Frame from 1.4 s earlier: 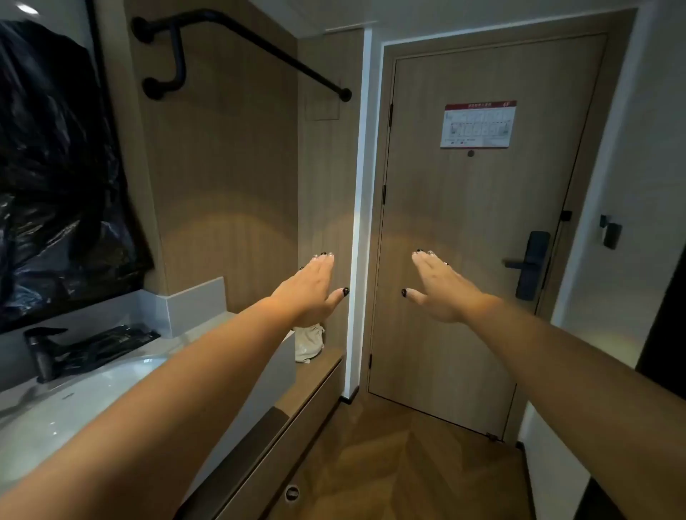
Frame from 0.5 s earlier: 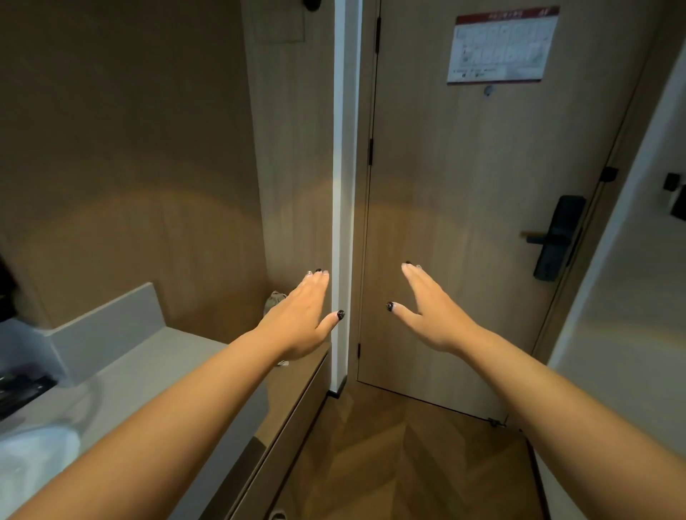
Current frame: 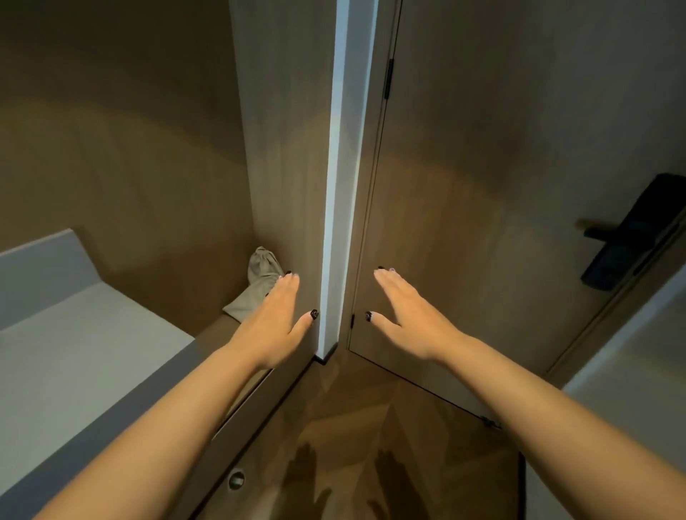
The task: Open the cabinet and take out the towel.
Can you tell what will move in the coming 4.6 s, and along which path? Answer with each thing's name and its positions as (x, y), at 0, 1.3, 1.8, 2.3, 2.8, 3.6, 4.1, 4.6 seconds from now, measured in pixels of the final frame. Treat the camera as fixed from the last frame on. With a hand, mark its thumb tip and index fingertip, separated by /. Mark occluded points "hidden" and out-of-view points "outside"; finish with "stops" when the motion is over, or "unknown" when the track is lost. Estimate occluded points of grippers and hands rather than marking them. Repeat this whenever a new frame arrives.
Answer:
wooden drop-down cabinet door: (268, 391) (268, 391) (268, 391) (268, 391) (271, 397) (289, 418) (294, 423) (290, 426)
left hand: (311, 311)/(294, 270) (292, 358)/(271, 350) (279, 407)/(261, 397) (263, 422)/(252, 410) (258, 403)/(247, 396) (285, 443)/(277, 425) (300, 471)/(287, 454) (293, 479)/(287, 456)
right hand: (368, 310)/(375, 266) (316, 337)/(304, 322) (288, 386)/(277, 374) (279, 400)/(267, 389) (272, 386)/(266, 376) (302, 417)/(288, 416) (315, 441)/(295, 435) (315, 447)/(290, 439)

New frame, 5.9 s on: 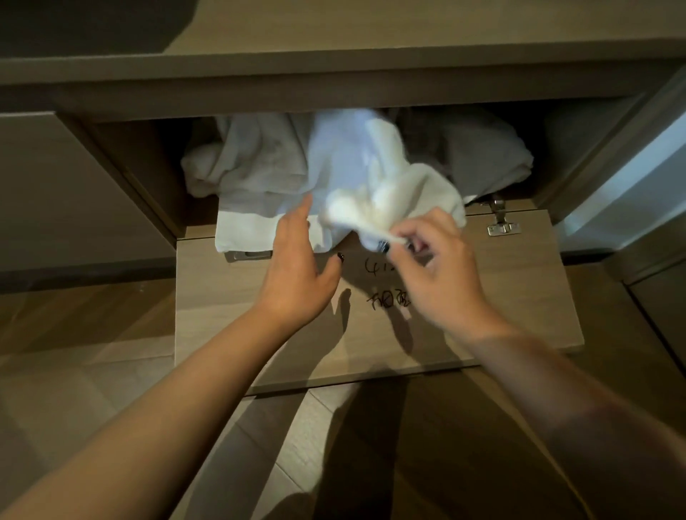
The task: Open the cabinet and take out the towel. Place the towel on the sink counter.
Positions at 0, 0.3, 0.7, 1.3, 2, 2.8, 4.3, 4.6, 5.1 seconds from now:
white towel: (359, 188) (357, 229) (376, 243) (395, 287) (345, 295) (354, 293) hidden hidden hidden
white towel: (236, 161) (236, 161) (236, 161) (236, 161) (236, 161) (281, 165) hidden hidden hidden
left hand: (338, 257)/(306, 198) (325, 275)/(320, 261) (368, 262)/(352, 182) (385, 272)/(366, 263) (324, 205)/(309, 192) (272, 191)/(264, 190) unknown
right hand: (391, 248)/(386, 240) (395, 291)/(394, 251) (419, 249)/(403, 207) (466, 248)/(526, 139) (368, 259)/(385, 228) (358, 263)/(350, 219) unknown

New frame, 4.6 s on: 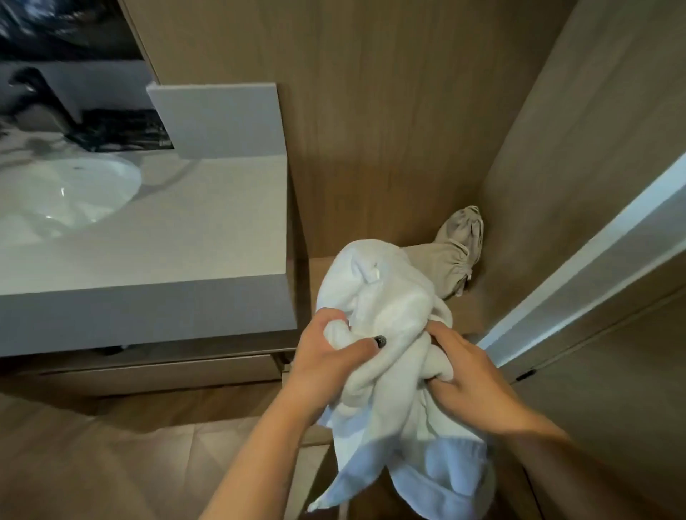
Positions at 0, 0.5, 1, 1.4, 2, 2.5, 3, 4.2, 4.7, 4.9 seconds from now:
white towel: (429, 413) (371, 391) (359, 260) (352, 186) (298, 181) (270, 163) (155, 38) (234, 187) (214, 171) (213, 165)
white towel: (364, 311) (208, 328) (195, 152) outside (182, 156) (167, 157) (34, 114) (155, 154) (147, 158) (147, 158)
left hand: (378, 346)/(353, 330) (247, 366)/(274, 266) (223, 157)/(230, 113) outside (204, 181)/(206, 125) (193, 162)/(187, 129) (51, 11)/outside (182, 156)/(181, 137) (173, 144)/(126, 90) (175, 125)/(126, 64)
right hand: (425, 373)/(408, 324) (339, 341)/(296, 274) (369, 200)/(317, 118) (375, 109)/(356, 36) (295, 115)/(274, 55) (255, 84)/(248, 35) outside (212, 145)/(227, 125) (205, 136)/(225, 106) (226, 140)/(243, 102)

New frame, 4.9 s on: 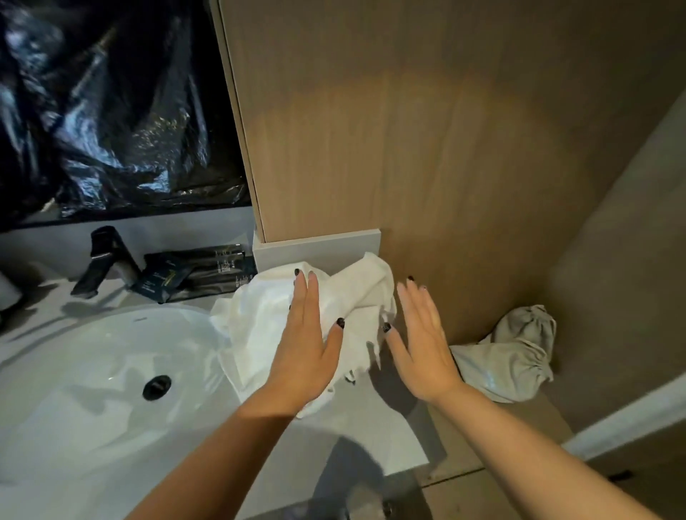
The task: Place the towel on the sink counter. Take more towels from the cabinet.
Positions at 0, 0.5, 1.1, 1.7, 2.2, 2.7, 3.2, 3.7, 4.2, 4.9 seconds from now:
white towel: hidden (499, 452) (499, 452) (499, 452) (499, 452) (499, 452) (499, 452) (493, 444) (507, 464) (509, 508)
left hand: (341, 319)/(310, 274) (540, 435)/(512, 370) (610, 509)/(574, 438) (646, 503)/(607, 453) outside/(547, 487) (507, 513)/(488, 484) (477, 476)/(461, 452) (486, 449)/(471, 438) (481, 455)/(484, 450) (492, 503)/(482, 468)
right hand: (388, 322)/(402, 281) (623, 434)/(647, 375) outside/(683, 460) (676, 515)/(659, 464) (610, 515)/(608, 484) (528, 517)/(532, 489) (493, 482)/(494, 456) (517, 481)/(511, 454) (522, 479)/(519, 451) (512, 504)/(514, 512)

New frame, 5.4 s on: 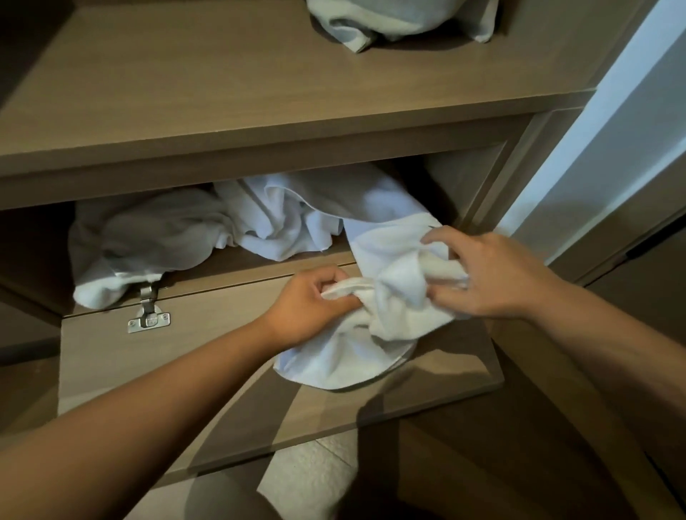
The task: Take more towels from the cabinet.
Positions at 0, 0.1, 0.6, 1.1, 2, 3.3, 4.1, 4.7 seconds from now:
white towel: (375, 306) (374, 303) (358, 329) (392, 314) (398, 352) (386, 377) (411, 351) (407, 346)
white towel: (279, 220) (279, 220) (279, 220) (279, 220) (276, 212) (307, 232) (301, 249) (316, 251)
left hand: (361, 297)/(354, 296) (359, 294)/(356, 282) (324, 285)/(360, 271) (364, 275)/(375, 262) (297, 228)/(290, 187) (354, 278)/(362, 275) (181, 254)/(178, 257) (326, 282)/(315, 204)
right hand: (425, 288)/(420, 233) (403, 315)/(405, 222) (370, 347)/(371, 333) (423, 318)/(417, 300) (420, 345)/(407, 288) (414, 347)/(392, 326) (443, 324)/(429, 301) (429, 323)/(427, 287)

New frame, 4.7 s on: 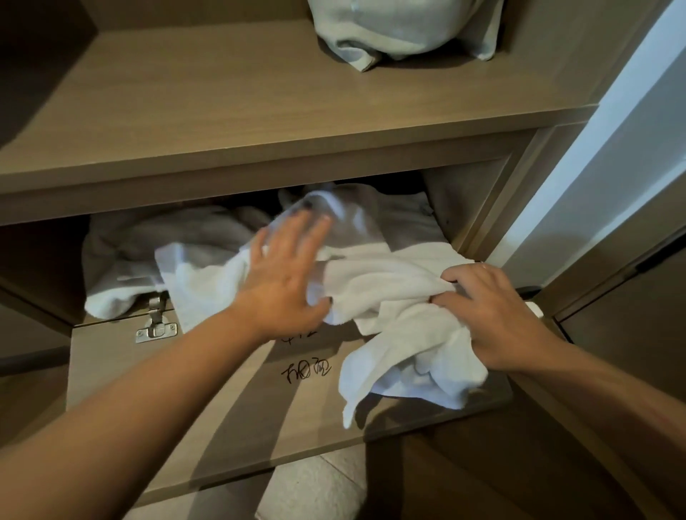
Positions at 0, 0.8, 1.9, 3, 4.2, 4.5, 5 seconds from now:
white towel: (413, 359) (399, 329) hidden hidden hidden hidden hidden
white towel: (322, 263) (292, 288) hidden hidden hidden hidden hidden
left hand: (331, 294)/(320, 217) (294, 234)/(289, 222) unknown

